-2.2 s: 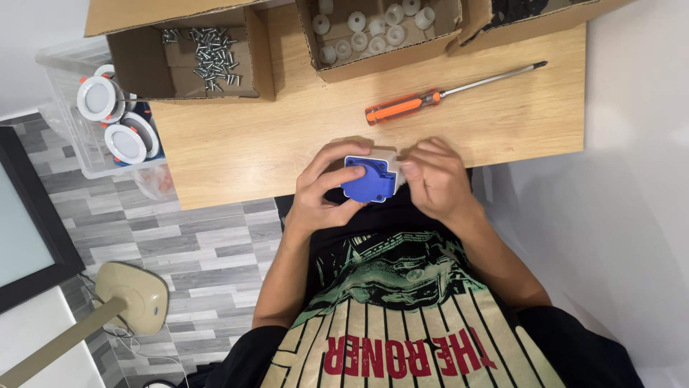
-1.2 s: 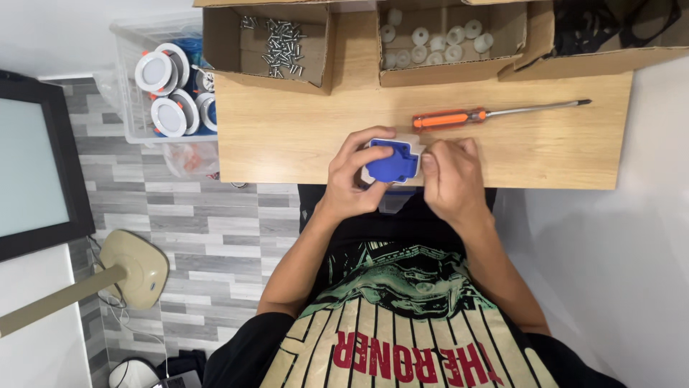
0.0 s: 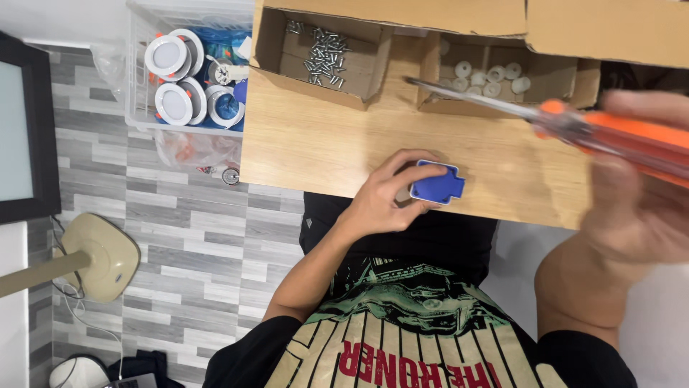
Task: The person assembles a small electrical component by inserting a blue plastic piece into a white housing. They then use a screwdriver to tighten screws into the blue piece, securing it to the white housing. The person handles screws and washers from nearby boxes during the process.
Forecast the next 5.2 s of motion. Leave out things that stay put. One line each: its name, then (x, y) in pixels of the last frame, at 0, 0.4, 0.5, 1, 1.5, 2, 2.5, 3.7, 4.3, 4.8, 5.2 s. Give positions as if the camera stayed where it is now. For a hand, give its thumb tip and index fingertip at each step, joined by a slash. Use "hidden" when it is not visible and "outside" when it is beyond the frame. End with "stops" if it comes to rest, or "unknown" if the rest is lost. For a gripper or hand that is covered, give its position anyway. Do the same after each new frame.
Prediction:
orange-handled screwdriver: (560, 122) (396, 50) (388, 47) (396, 45) (525, 95) (548, 188) (530, 201) (515, 207) (536, 219) (598, 204) (579, 168)
small silver screw: hidden hidden hidden hidden (366, 73) (396, 162) (397, 177) (383, 182) (393, 195) (458, 201) (502, 190)
left hand: (436, 199)/(444, 169) (439, 199)/(446, 172) (439, 200)/(447, 172) (438, 202)/(446, 174) (436, 213)/(431, 162) (388, 179)/(379, 150) (400, 179)/(400, 166) (383, 183)/(375, 180) (394, 198)/(389, 193) (448, 216)/(441, 185) (463, 215)/(448, 176)
right hand: (595, 146)/(608, 118) (411, 61)/(433, 28) (402, 57)/(425, 25) (413, 54)/(446, 18) (584, 113)/(671, 99) (617, 201)/(681, 200) (597, 216)/(653, 215) (566, 226)/(616, 219) (593, 234)/(652, 230) outside/(688, 178) (620, 171)/outside

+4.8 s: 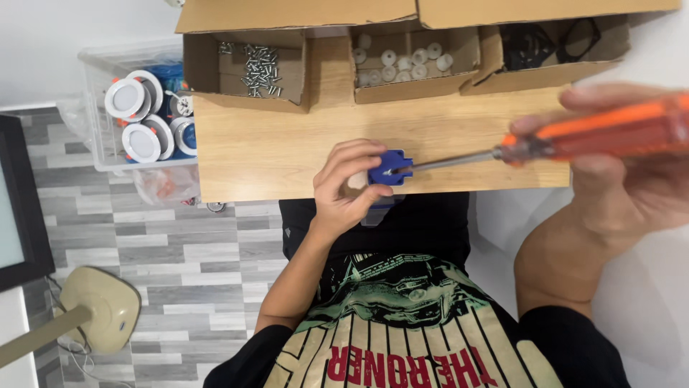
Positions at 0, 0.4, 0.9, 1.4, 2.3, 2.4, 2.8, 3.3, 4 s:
orange-handled screwdriver: (515, 150) (478, 115) (454, 114) (447, 113) (453, 124) (452, 122) (450, 120) (448, 120) (444, 123)
small silver screw: (389, 172) (410, 150) (414, 146) (417, 144) (418, 143) (418, 143) (414, 145) (408, 147) hidden
left hand: (394, 192)/(380, 163) (414, 190)/(391, 155) (414, 186)/(393, 153) stops
right hand: (589, 148)/(579, 106) (511, 111)/(609, 21) (465, 113)/(522, 26) (464, 119)/(481, 36) (468, 129)/(459, 60) (464, 132)/(463, 61) (411, 134)/(447, 68) (470, 124)/(467, 29) (389, 139)/(441, 74)

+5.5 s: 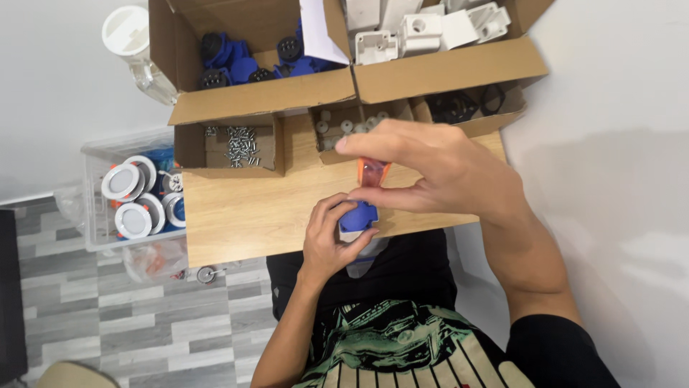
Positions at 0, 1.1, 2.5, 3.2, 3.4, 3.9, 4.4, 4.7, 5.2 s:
blue and white socket assembly: (357, 218) (357, 219) (351, 223) (354, 223) (354, 220) (358, 201) (359, 191) stops
orange-handled screwdriver: (371, 176) (376, 180) (367, 197) (366, 205) (367, 194) (372, 157) (377, 142) (381, 154) (407, 164)
left hand: (377, 229)/(353, 204) (377, 230)/(354, 205) (371, 234)/(350, 209) (374, 240)/(351, 214) (368, 237)/(348, 213) (370, 223)/(369, 176) (372, 212)/(369, 174) stops
right hand: (352, 190)/(342, 154) (344, 189)/(350, 152) (362, 199)/(348, 147) (368, 204)/(346, 161) (352, 198)/(344, 163) (367, 169)/(352, 115) (371, 155)/(383, 117) (360, 155)/(374, 126) (398, 169)/(423, 162)

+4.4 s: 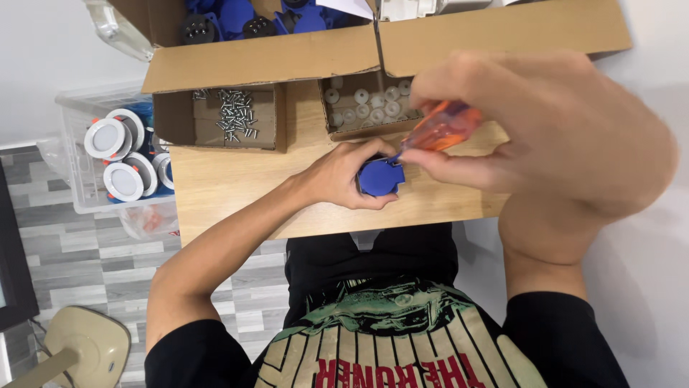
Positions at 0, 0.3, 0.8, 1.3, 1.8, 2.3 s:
orange-handled screwdriver: (422, 138) (425, 153) (439, 149) (370, 104) (268, 102) (267, 102)
right hand: (411, 154)/(434, 105) (396, 150)/(420, 116) (428, 155)/(460, 148) (396, 131)/(373, 107) (285, 109)/(288, 97) (282, 110)/(285, 96)

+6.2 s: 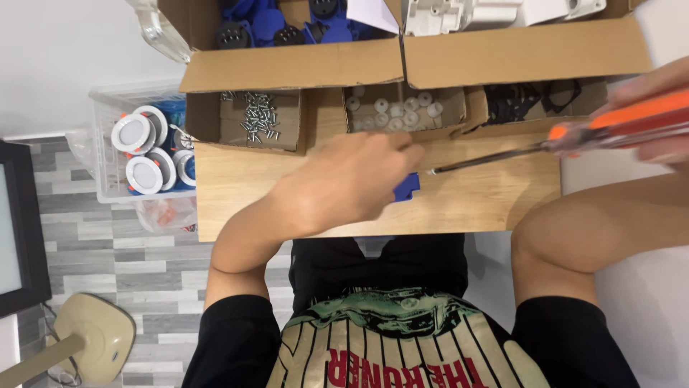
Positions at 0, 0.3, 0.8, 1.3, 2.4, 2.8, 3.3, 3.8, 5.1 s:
orange-handled screwdriver: (560, 141) (522, 170) (490, 153) (476, 144) (463, 148) (472, 141) (466, 142) (456, 150) (457, 152)
small silver screw: (432, 172) (432, 194) (422, 178) hidden (424, 168) (418, 169) (418, 169) (419, 169) hidden
left hand: (376, 184)/(405, 163) (382, 189)/(407, 190) (401, 214)/(398, 169) (401, 220)/(403, 168) (416, 209)/(421, 168) (414, 210)/(421, 167) (414, 209)/(420, 168) (414, 211)/(420, 168) (414, 209)/(413, 172)
right hand: (642, 172)/(599, 102) (599, 125)/(550, 141) (515, 154)/(503, 130) (487, 158)/(472, 128) (496, 152)/(480, 88) (454, 149)/(465, 91) (494, 155)/(466, 93) (438, 164)/(459, 108) (403, 178)/(455, 114)

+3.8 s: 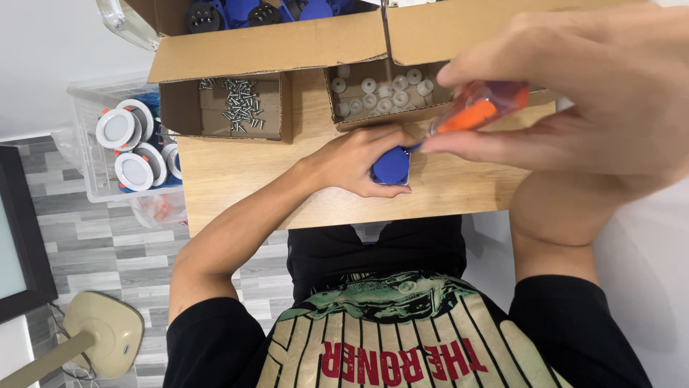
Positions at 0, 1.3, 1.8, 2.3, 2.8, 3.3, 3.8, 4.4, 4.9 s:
orange-handled screwdriver: (446, 127) (447, 130) (444, 136) (454, 115) (443, 138) (438, 139) (445, 148) (446, 138) (442, 138)
right hand: (427, 144)/(446, 80) (390, 161)/(443, 87) (501, 127)/(460, 119) (429, 96)/(439, 78) (477, 128)/(425, 110) (425, 141)/(454, 134) (487, 142)/(430, 120) (398, 164)/(451, 123) (488, 138)/(432, 116)

